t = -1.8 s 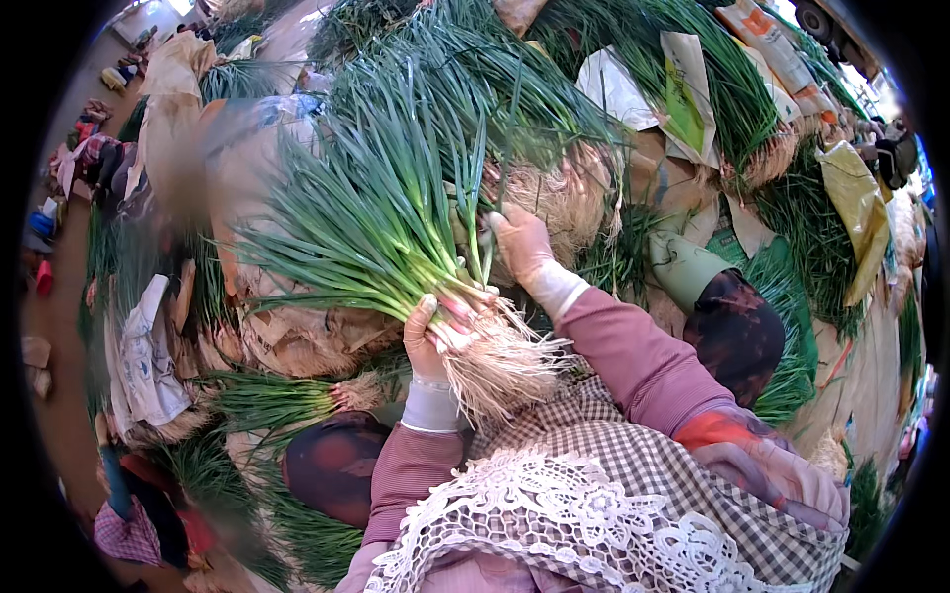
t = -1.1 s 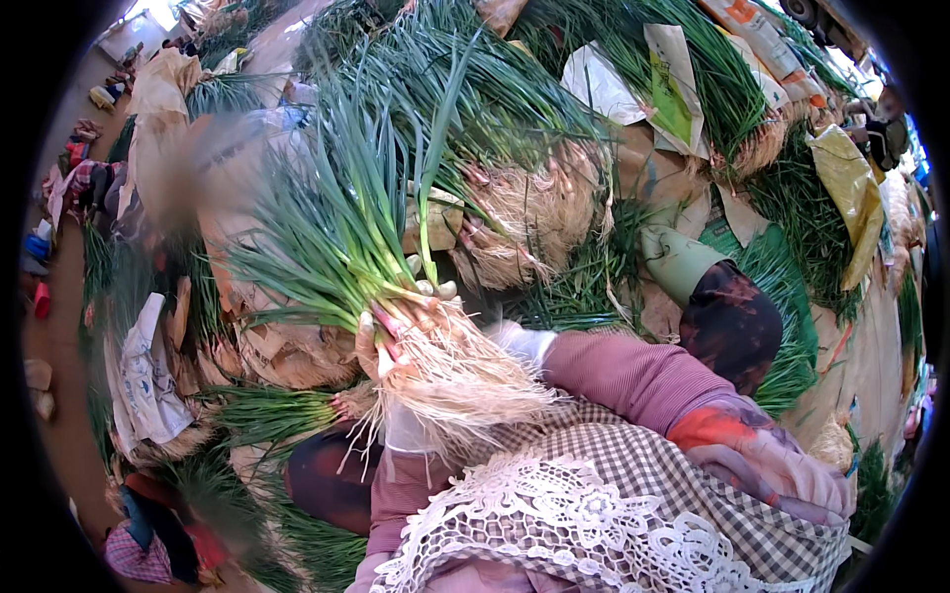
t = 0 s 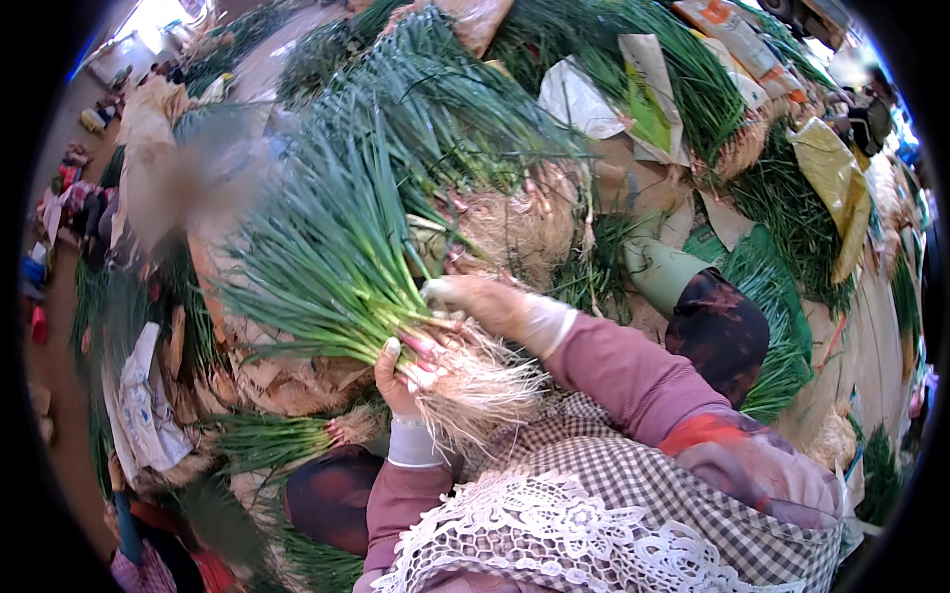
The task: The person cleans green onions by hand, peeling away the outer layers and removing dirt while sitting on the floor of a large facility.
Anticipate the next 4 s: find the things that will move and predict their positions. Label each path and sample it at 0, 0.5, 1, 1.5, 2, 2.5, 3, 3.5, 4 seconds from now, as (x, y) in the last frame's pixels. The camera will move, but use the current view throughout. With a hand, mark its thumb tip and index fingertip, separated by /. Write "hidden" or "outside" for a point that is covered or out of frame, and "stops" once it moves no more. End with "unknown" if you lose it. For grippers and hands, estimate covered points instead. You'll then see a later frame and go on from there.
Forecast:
large bunch of green onions: (371, 296) (379, 299) (334, 293) (344, 299) (354, 295) (368, 303) (373, 305) (378, 293) (383, 301)
left hand: (384, 348)/(409, 320) (386, 345)/(425, 306) (335, 345)/(370, 293) (341, 338)/(386, 286) (352, 339)/(398, 300) (370, 351)/(412, 312) (371, 345)/(415, 302) (381, 335)/(424, 295) (387, 340)/(426, 311)
right hand: (430, 283)/(426, 300) (533, 207)/(537, 200) (495, 212)/(493, 199) (523, 216)/(543, 224) (486, 253)/(494, 247) (445, 244)/(439, 270) (495, 357)/(484, 348) (496, 241)/(508, 241) (447, 244)/(438, 270)

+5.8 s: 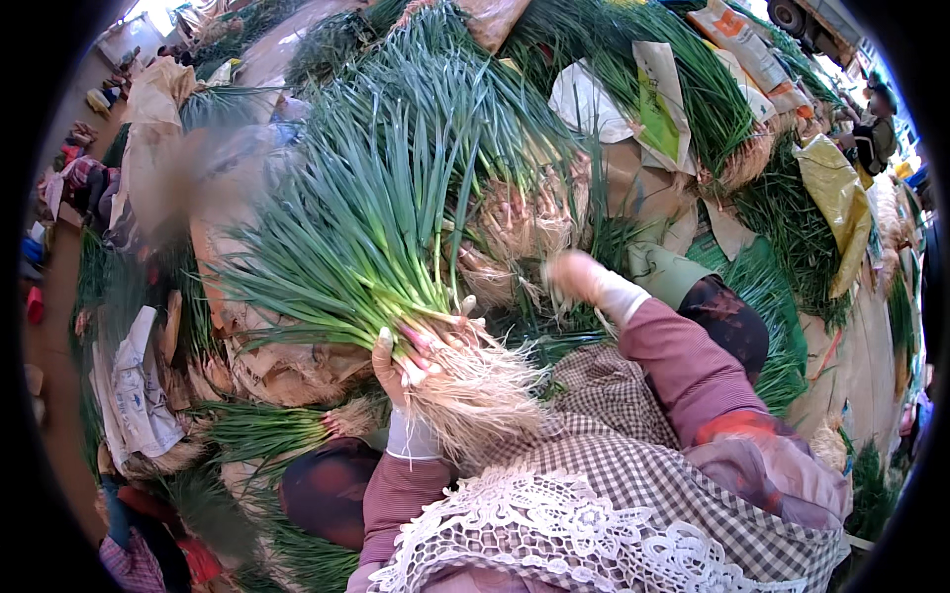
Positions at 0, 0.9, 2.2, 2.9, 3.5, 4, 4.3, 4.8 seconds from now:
large bunch of green onions: (386, 289) (386, 280) (362, 283) (373, 289) (378, 289) (363, 286) (328, 287) (356, 272)
left hand: (382, 331)/(432, 292) (380, 328)/(418, 288) (349, 332)/(411, 290) (356, 337)/(388, 296) (362, 338)/(402, 299) (354, 333)/(401, 286) (321, 331)/(375, 282) (342, 322)/(388, 274)
right hand: (543, 277)/(550, 278) (482, 281)/(479, 300) (501, 177)/(500, 180) (446, 224)/(421, 238) (426, 237)/(424, 237) (488, 193)/(490, 193) (509, 191)/(509, 192) (479, 213)/(488, 208)

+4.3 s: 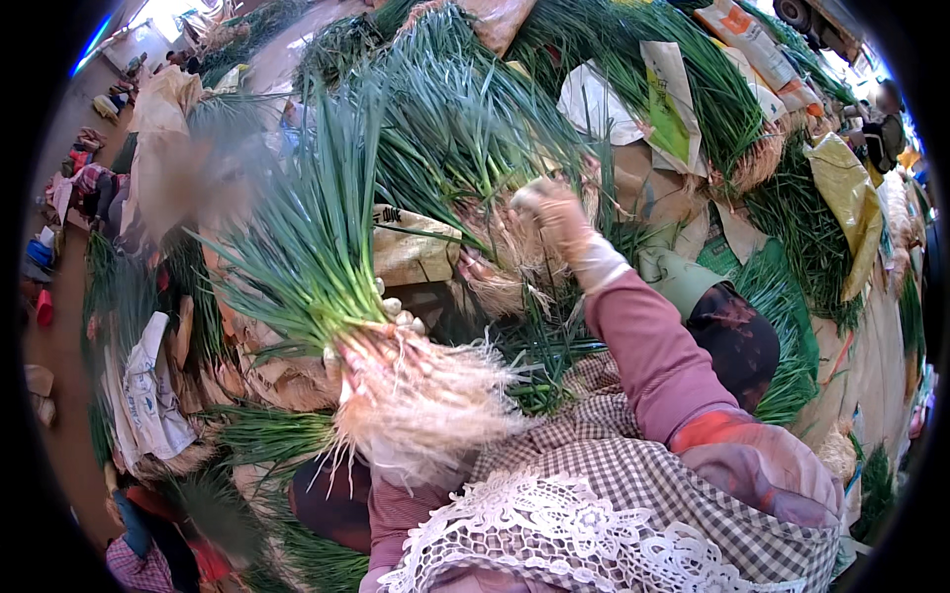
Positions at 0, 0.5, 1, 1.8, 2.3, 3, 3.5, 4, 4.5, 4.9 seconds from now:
large bunch of green onions: (338, 296) (367, 282) (390, 287) (386, 285) (391, 280) (395, 286) (387, 293) (397, 295) (370, 283) (373, 283)
left hand: (332, 340)/(386, 291) (353, 332)/(399, 283) (376, 334)/(407, 296) (370, 334)/(402, 285) (371, 330)/(408, 291) (367, 337)/(399, 292) (363, 344)/(396, 299) (371, 339)/(404, 294) (360, 335)/(394, 292) (362, 333)/(397, 291)
right hand: (523, 198)/(523, 199) (492, 219)/(501, 214) (481, 254)/(465, 282) (497, 220)/(508, 208) (497, 323)/(491, 306) (475, 308)/(464, 303) (427, 262)/(419, 267) (511, 308)/(501, 306) (545, 204)/(540, 202) (552, 186)/(554, 189)

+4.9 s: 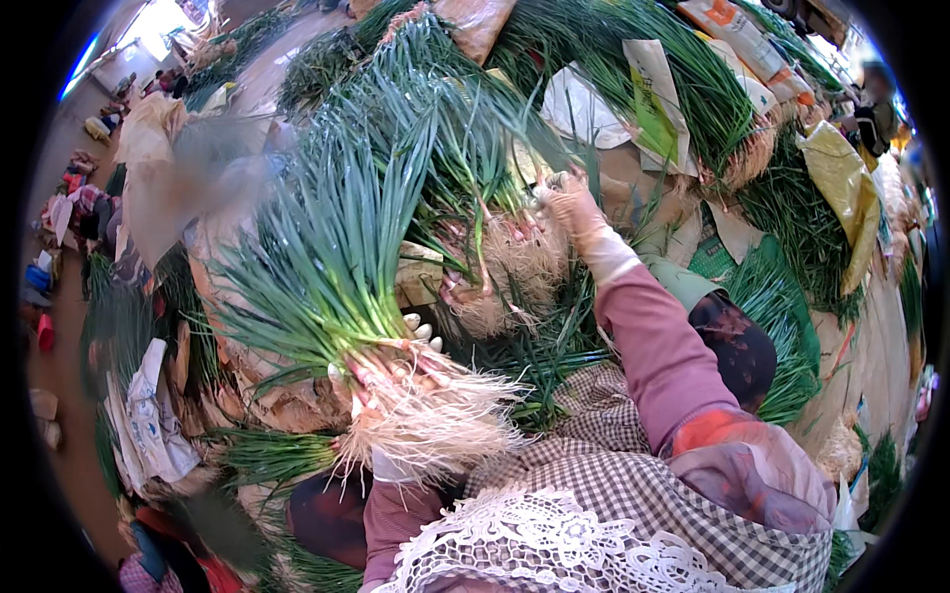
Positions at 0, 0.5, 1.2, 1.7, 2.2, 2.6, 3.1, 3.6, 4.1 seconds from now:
large bunch of green onions: (353, 314) (370, 324) (384, 330) (383, 309) (386, 320) (390, 321) (401, 328) (415, 316) (353, 363)
left hand: (346, 363)/(377, 321) (347, 379)/(372, 336) (362, 378)/(390, 342) (373, 355)/(394, 330) (380, 361)/(403, 344) (377, 364)/(405, 346) (386, 367)/(406, 356) (393, 370)/(453, 324) (346, 399)/(396, 363)
right hand: (533, 200)/(536, 202) (452, 302)/(456, 328) (442, 285)/(445, 292) (469, 250)/(465, 242) (552, 193)/(553, 197) (472, 250)/(456, 275) (473, 272)/(471, 271) (505, 330)/(495, 305) (454, 457)/(403, 436)

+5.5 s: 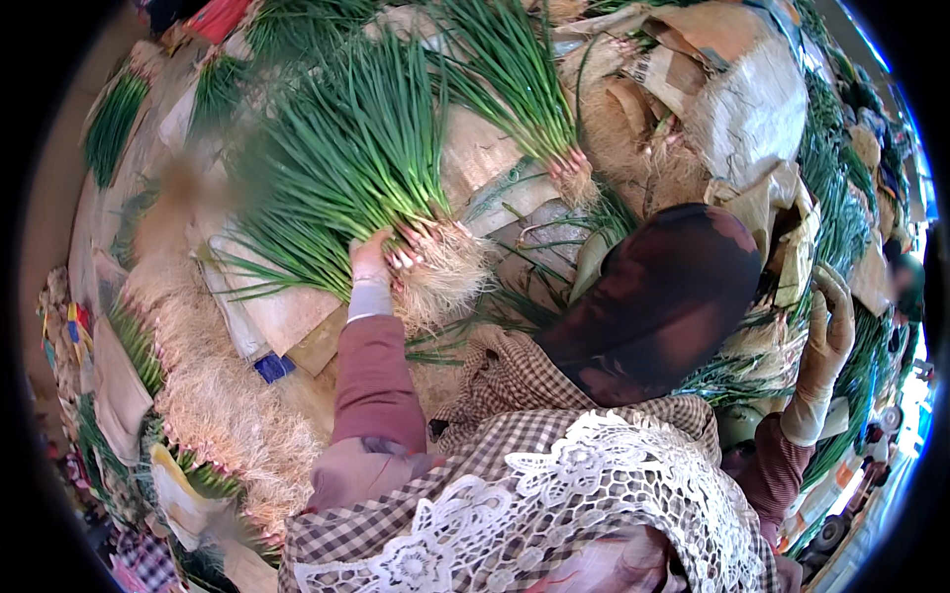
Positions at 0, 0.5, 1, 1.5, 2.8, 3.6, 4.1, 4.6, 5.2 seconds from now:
large bunch of green onions: (383, 200) (381, 190) (725, 253) stops
small bunch of green onions: hidden hidden hidden hidden (827, 256) (801, 272) (775, 285) (787, 309) (781, 314)
left hand: (378, 230)/(373, 232) (414, 257)/(408, 213) (655, 85)/(646, 70) (785, 328)/(764, 350) (819, 295)/(806, 310) (792, 319)/(790, 332) (771, 323)/(765, 337) (777, 343)/(768, 364) (743, 350)/(738, 337)
right hand: (816, 295)/(818, 275) (825, 400)/(827, 394) (792, 320)/(790, 323) (772, 329)/(768, 331) (824, 353)/(837, 344) (807, 312)/(799, 307) (743, 357)/(725, 355) (772, 315)/(761, 312) (778, 323)/(778, 339)

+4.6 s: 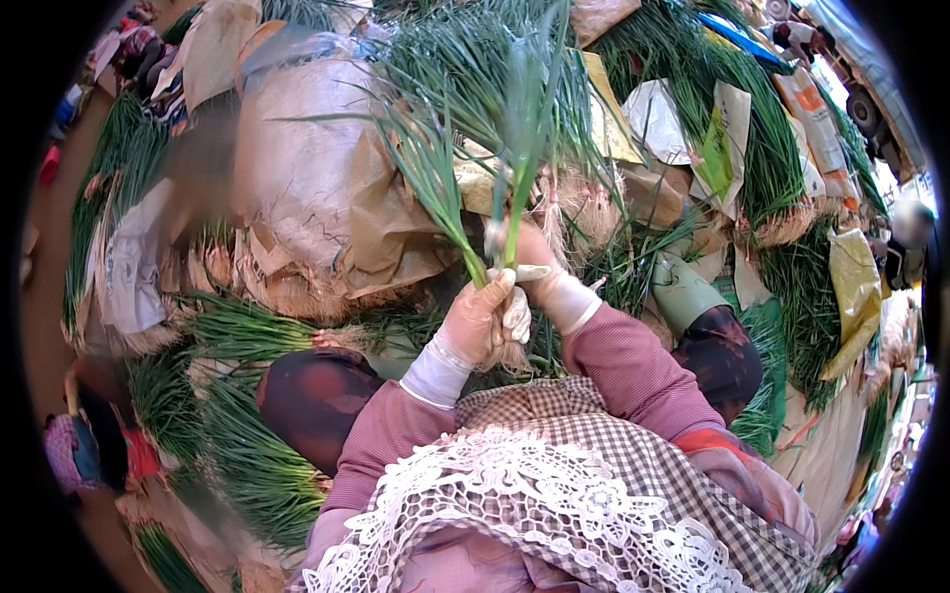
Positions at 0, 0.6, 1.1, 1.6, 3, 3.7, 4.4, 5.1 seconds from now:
small bunch of green onions: (472, 237) (506, 216) (515, 242) (503, 214) (449, 229) (414, 223) (416, 217) (432, 236)
left hand: (502, 270)/(536, 277) (522, 285)/(515, 276) (532, 277)/(550, 271) (517, 281)/(519, 281) (475, 255)/(490, 275) (449, 245)/(467, 255) (449, 241)/(473, 240) (465, 254)/(485, 265)
right hand: (500, 231)/(494, 242) (500, 238)/(532, 233) (584, 187)/(590, 185) (493, 231)/(511, 242) (488, 233)/(487, 246) (538, 183)/(546, 180) (551, 187)/(546, 176) (545, 226)/(552, 230)

